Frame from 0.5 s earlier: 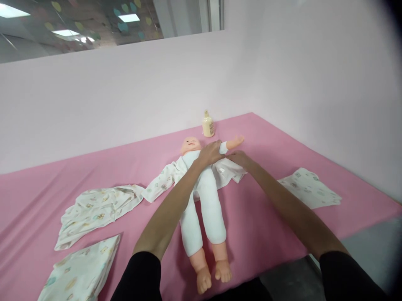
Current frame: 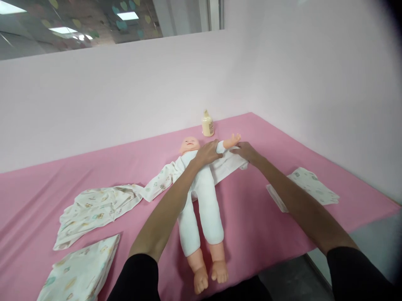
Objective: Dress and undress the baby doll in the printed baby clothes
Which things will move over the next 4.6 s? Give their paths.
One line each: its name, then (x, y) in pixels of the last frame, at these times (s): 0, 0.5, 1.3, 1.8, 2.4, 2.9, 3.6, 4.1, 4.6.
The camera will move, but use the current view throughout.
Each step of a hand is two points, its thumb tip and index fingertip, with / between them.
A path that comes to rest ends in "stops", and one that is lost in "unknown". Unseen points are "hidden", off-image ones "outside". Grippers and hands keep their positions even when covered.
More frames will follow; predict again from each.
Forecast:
left hand: (221, 156)/(219, 149) (220, 155)/(217, 150) (221, 155)/(218, 151) (224, 156)/(218, 150) (228, 151)/(224, 146) (226, 152)/(229, 141) (234, 153)/(228, 148) (231, 157)/(225, 153) (232, 159)/(227, 156)
right hand: (230, 152)/(232, 151) (240, 144)/(243, 145) (245, 165)/(246, 168) (235, 142)/(235, 140) (228, 162)/(231, 159) (227, 149)/(228, 146) (236, 147)/(239, 149) (239, 145)/(239, 145) (241, 146)/(238, 146)

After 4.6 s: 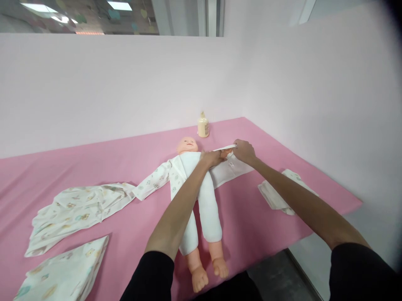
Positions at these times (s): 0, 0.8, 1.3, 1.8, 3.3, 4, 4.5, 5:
printed baby shirt: (214, 174) (212, 174) (213, 174) (213, 174) (191, 171) (189, 174) (193, 177) (196, 176)
right hand: (235, 148)/(233, 147) (227, 149)/(222, 146) (238, 147)/(240, 149) (234, 143)/(230, 145) (204, 162)/(205, 165) (201, 154)/(209, 155) (199, 159)/(203, 158) (195, 151)/(200, 151)

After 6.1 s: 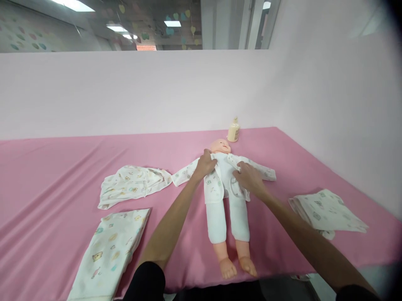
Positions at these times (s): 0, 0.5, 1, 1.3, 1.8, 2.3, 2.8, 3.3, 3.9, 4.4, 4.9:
right hand: (238, 171)/(237, 168) (225, 163)/(226, 157) (226, 158)/(224, 159) (229, 155)/(234, 156) (227, 158)/(227, 155) (225, 154)/(227, 156) (224, 152)/(224, 154) (222, 154)/(221, 155) stops

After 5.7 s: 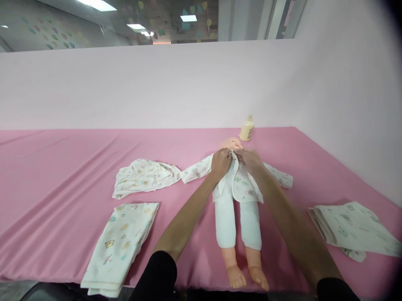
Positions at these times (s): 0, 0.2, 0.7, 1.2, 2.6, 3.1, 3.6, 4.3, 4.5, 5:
right hand: (233, 151)/(235, 155) (233, 152)/(235, 153) (231, 153)/(231, 152) (232, 154)/(230, 151) (232, 155)/(229, 156) (232, 155)/(229, 158) (230, 159)/(231, 154) (245, 164)/(252, 163) (242, 162)/(246, 163) (240, 159)/(243, 162)

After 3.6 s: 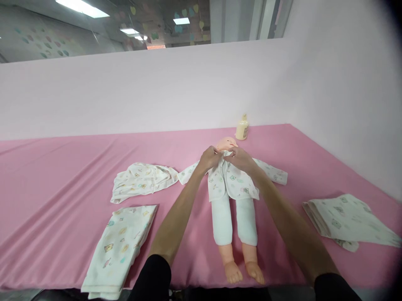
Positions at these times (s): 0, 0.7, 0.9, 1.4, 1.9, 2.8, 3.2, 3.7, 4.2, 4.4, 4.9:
right hand: (225, 158)/(226, 154) (239, 163)/(246, 162) (236, 161)/(241, 161) (234, 159)/(237, 161) (237, 161)/(243, 158) (233, 157)/(233, 159) (229, 155)/(231, 157) (228, 153)/(228, 157) stops

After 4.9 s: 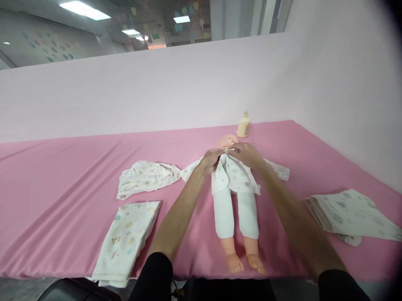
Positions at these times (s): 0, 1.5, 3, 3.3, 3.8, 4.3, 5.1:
right hand: (228, 151)/(228, 152) (231, 156)/(227, 156) (233, 166)/(231, 159) (235, 164)/(231, 165) (236, 192)/(229, 182) (248, 173)/(248, 161) (239, 171)/(237, 175)

